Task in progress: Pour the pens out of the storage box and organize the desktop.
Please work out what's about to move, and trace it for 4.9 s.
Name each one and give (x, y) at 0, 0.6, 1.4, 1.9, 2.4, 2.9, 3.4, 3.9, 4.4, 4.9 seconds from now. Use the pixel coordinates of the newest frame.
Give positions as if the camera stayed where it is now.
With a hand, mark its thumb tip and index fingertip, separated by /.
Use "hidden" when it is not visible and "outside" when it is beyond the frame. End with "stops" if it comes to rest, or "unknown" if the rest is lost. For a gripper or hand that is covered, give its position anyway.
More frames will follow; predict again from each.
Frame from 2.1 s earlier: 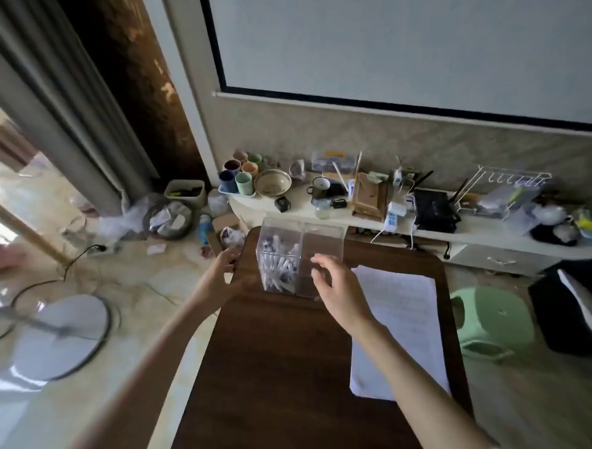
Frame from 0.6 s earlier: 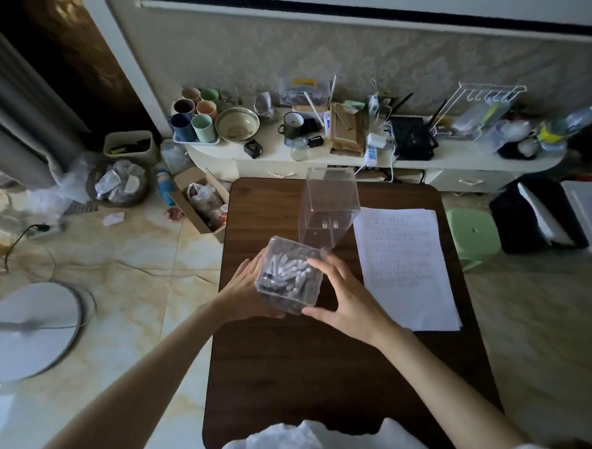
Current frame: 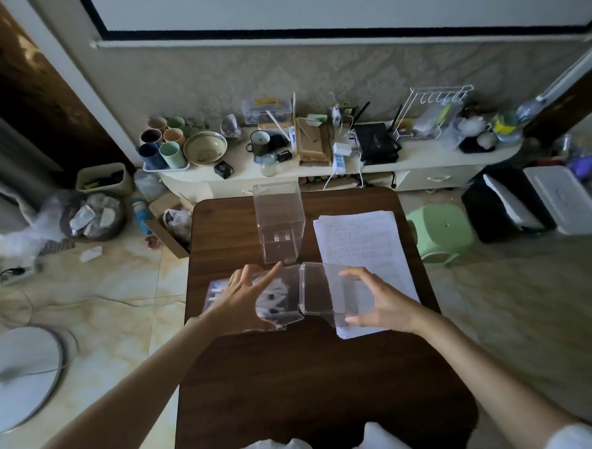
clear plastic storage box: (259, 296) (291, 290) (299, 286) (280, 291) (245, 297) (264, 277) (295, 264) (226, 263) (208, 243) (196, 232)
bunch of pens: (250, 297) (264, 293) (297, 292) (305, 297) (297, 307) (304, 304) stops
left hand: (276, 331)/(280, 260) (308, 308)/(314, 253) (306, 303)/(324, 251) (291, 310)/(306, 251) (259, 327)/(270, 261) (279, 309)/(292, 242) (302, 294)/(269, 221) (230, 283)/(210, 236) (194, 270)/(184, 242) (206, 259)/(187, 231)
right hand: (344, 321)/(337, 277) (382, 303)/(368, 269) (384, 305)/(370, 271) (368, 307)/(357, 273) (345, 311)/(332, 275) (360, 303)/(360, 265) (331, 283)/(329, 234) (246, 297)/(261, 236) (188, 278)/(232, 245) (229, 280)/(236, 249)

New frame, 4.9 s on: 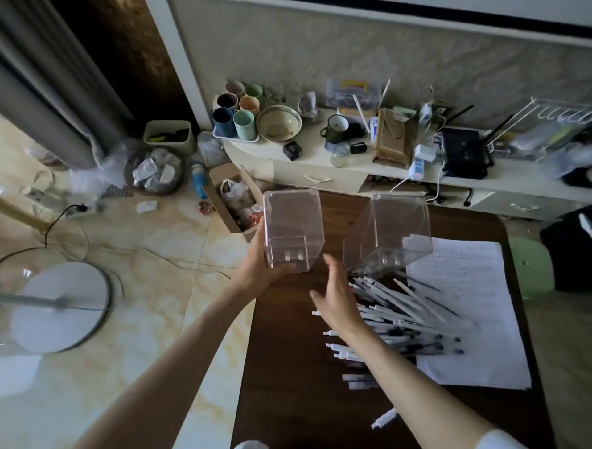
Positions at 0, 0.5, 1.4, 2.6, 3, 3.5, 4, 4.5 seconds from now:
clear plastic storage box: (292, 231) (313, 214) (309, 210) stops
stack of written paper: (464, 311) (464, 311) (464, 311) (441, 306) (473, 322) outside (485, 353) (438, 388)
bunch of pens: (384, 326) (384, 326) (383, 327) (397, 351) (398, 350) (368, 382) stops
left hand: (306, 269)/(281, 227) (317, 246)/(303, 199) (364, 375)/(359, 336) (403, 358)/(404, 329) (395, 348)/(401, 323) (413, 359)/(409, 327) (448, 407)/(447, 382) (419, 439)/(413, 419)
right hand: (311, 289)/(325, 256) (364, 320)/(361, 299) (382, 374)/(381, 341) (480, 341)/(497, 340) (509, 365)/(527, 356) outside (521, 437)/(548, 426) (495, 446)/(495, 436)

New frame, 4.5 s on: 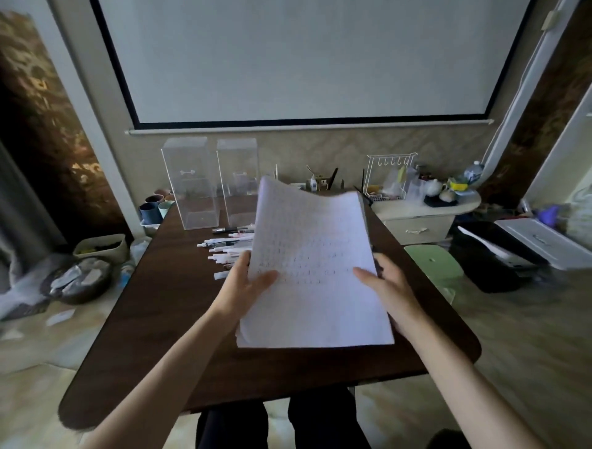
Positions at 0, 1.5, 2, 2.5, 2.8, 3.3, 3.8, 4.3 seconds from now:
stack of written paper: (314, 268) (358, 292) (356, 282) (356, 282) (356, 282) (356, 282) (356, 282) (356, 295)
bunch of pens: (229, 248) (247, 253) (252, 250) (248, 260) (248, 260) (248, 260) (252, 227) (248, 230)
left hand: (279, 271)/(271, 257) (280, 250)/(274, 247) (234, 251)/(220, 240) (207, 216)/(176, 196) (207, 207)/(188, 192) (236, 238)/(230, 211) (246, 241)/(249, 226) (260, 258)/(261, 248)
right hand: (355, 269)/(352, 260) (396, 280)/(387, 270) (318, 244)/(316, 237) (240, 205)/(263, 186) (235, 194)/(255, 177) (261, 226)/(255, 210) (267, 243)/(257, 224) (326, 258)/(326, 241)

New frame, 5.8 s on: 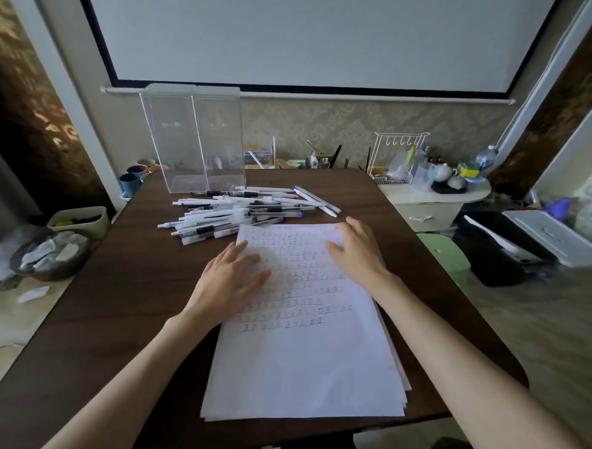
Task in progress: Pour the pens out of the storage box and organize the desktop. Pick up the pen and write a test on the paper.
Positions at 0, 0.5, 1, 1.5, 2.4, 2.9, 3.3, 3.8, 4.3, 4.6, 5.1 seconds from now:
translucent pen with blue end: hidden hidden (290, 252) (306, 279) (324, 279) (298, 298) (299, 295) (299, 296) (304, 296) (300, 303) (281, 288)
left hand: (272, 270)/(262, 251) (265, 268)/(258, 243) (263, 265)/(258, 270) (277, 295)/(269, 299) (256, 372)/(254, 303) (243, 380)/(248, 339) (243, 375)/(244, 339) (246, 379)/(245, 340) (218, 334)/(217, 324) (239, 335)/(233, 330) (238, 342)/(233, 341)
right hand: (328, 238)/(337, 223) (290, 211)/(293, 212) (304, 247)/(304, 250) (283, 280)/(284, 289) (274, 285)/(289, 297) (260, 304)/(277, 317) (263, 307)/(283, 317) (262, 308)/(281, 317) (252, 294)/(271, 314) (251, 298)/(268, 317) (240, 288)/(249, 323)

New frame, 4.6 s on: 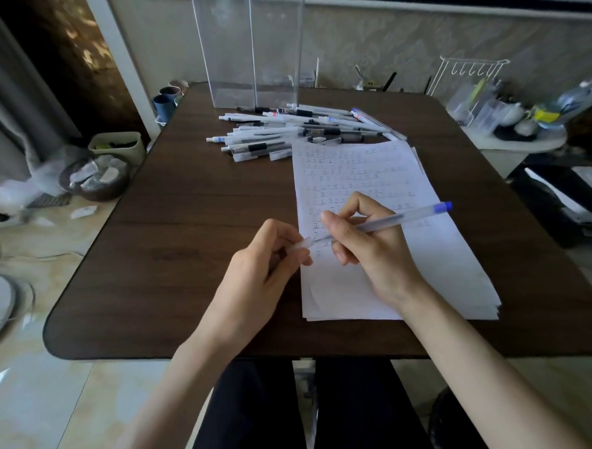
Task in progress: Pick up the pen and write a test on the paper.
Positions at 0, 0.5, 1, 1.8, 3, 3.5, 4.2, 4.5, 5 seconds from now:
translucent pen with blue end: (379, 223) (356, 206) (192, 184) stops
clear pen with black grip: hidden hidden (258, 151) (284, 197) (402, 211) (381, 227) (382, 226) (381, 226) (385, 221)
left hand: (309, 250)/(302, 245) (309, 257)/(303, 255) (178, 198)/(170, 203) (260, 208)/(254, 194) (328, 279)/(328, 256) (318, 281)/(326, 256) (320, 283)/(328, 259) (319, 286)/(326, 263) (296, 253)/(291, 241)
right hand: (324, 213)/(342, 234) (310, 202)/(318, 240) (273, 140)/(270, 145) (279, 198)/(277, 193) (338, 209)/(361, 219) (325, 227)/(349, 239) (326, 228)/(349, 241) (326, 232)/(349, 242) (349, 197)/(327, 228)

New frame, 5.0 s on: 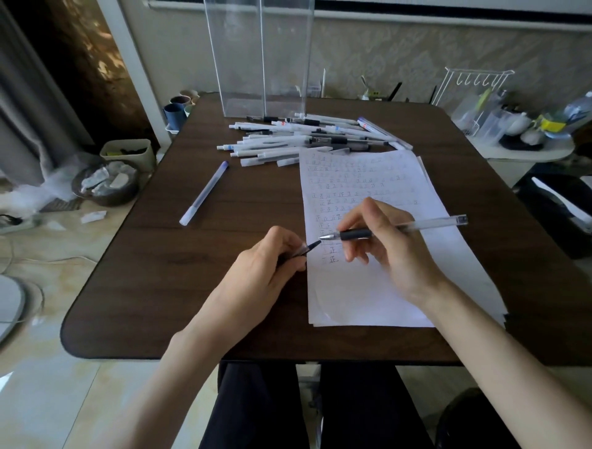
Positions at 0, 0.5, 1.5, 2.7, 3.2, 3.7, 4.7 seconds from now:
clear pen with black grip: (393, 228) (379, 211) (225, 192) (227, 215) stops
frosted pen with black end: hidden hidden hidden (360, 221) (398, 217) (400, 231) (391, 225)
left hand: (304, 259)/(300, 247) (290, 245)/(282, 233) (217, 215)/(209, 219) (314, 234)/(288, 233) (343, 232)/(345, 228) (361, 245)/(350, 251) (338, 281)/(314, 249)
right hand: (358, 204)/(336, 234) (341, 187)/(329, 218) (256, 141)/(260, 158) (345, 224)/(342, 224) (370, 211)/(369, 207) (358, 238)/(363, 240) (343, 235)/(366, 244)

